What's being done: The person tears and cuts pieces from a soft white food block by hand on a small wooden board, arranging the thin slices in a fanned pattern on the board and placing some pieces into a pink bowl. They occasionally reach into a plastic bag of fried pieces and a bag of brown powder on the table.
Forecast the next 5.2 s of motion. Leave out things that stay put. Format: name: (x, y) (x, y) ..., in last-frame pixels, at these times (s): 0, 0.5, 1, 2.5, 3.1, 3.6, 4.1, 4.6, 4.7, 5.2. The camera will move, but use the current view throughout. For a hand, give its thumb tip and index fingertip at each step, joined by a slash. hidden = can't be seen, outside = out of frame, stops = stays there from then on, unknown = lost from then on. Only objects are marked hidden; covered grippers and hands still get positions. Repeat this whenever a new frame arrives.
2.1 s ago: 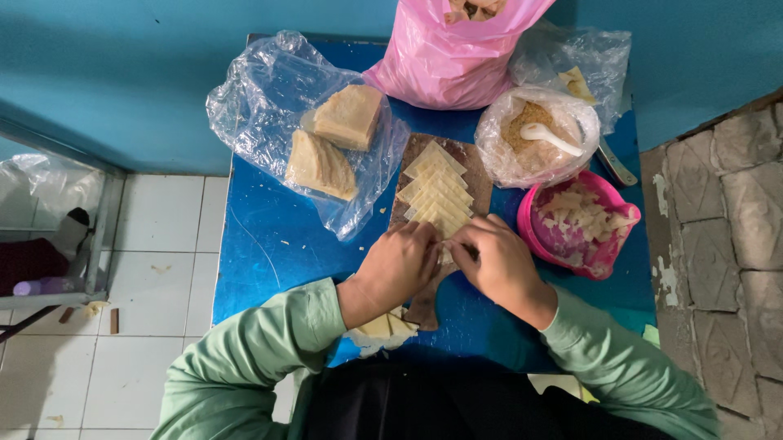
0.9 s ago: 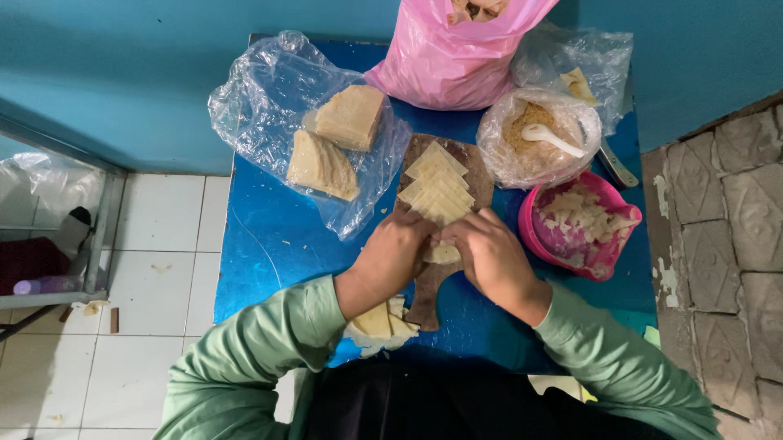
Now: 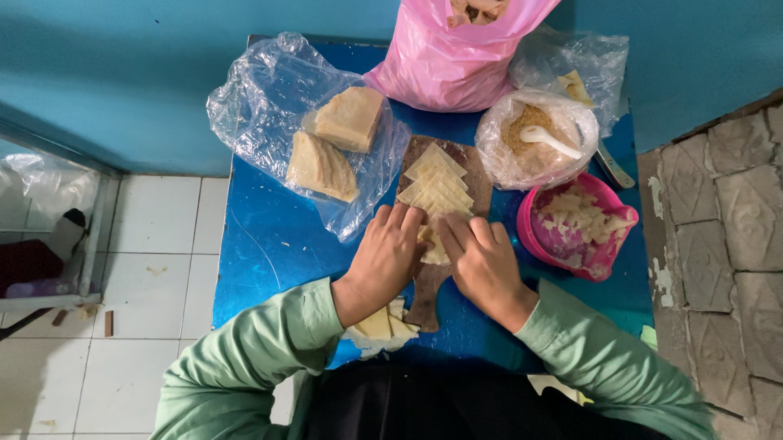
white plastic spoon: (548, 139) (548, 139) (546, 137) (460, 237) (545, 140) (527, 143) stops
thin pastry wrapper roll: (432, 225) (452, 215) hidden hidden hidden hidden hidden hidden hidden hidden
left hand: (424, 247)/(424, 221) (441, 240)/(434, 212) (464, 159)/(465, 141) (415, 248)/(409, 240) (430, 252)/(429, 233) (435, 251)/(434, 236) (434, 252)/(431, 235) (430, 261)/(437, 244) (429, 263)/(436, 244) (440, 262)/(436, 244)
right hand: (454, 248)/(442, 219) (467, 220)/(462, 190) (553, 160)/(555, 135) (498, 253)/(485, 240) (562, 160)/(558, 144) (461, 250)/(469, 242) (460, 248)/(460, 234) (452, 252)/(455, 244) (454, 255)/(455, 245) (457, 259)/(457, 248)

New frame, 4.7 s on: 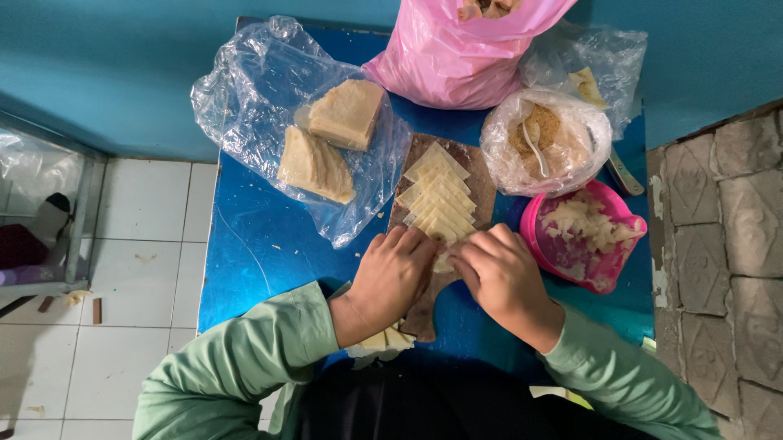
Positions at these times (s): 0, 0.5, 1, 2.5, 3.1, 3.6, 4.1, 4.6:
thin pastry wrapper roll: (444, 257) (449, 253) (444, 246) (441, 229) (435, 223) (453, 199) (466, 218) hidden
left hand: (426, 268)/(434, 248) (438, 267)/(434, 248) (426, 256)/(433, 239) (418, 251)/(427, 227) (418, 237)/(425, 217) (424, 235)/(419, 211) unknown
right hand: (453, 261)/(454, 251) (456, 265)/(456, 254) (453, 245)/(451, 239) (455, 231)/(446, 221) (454, 239)/(440, 218) (473, 202)/(464, 177) (481, 210)/(478, 198) outside

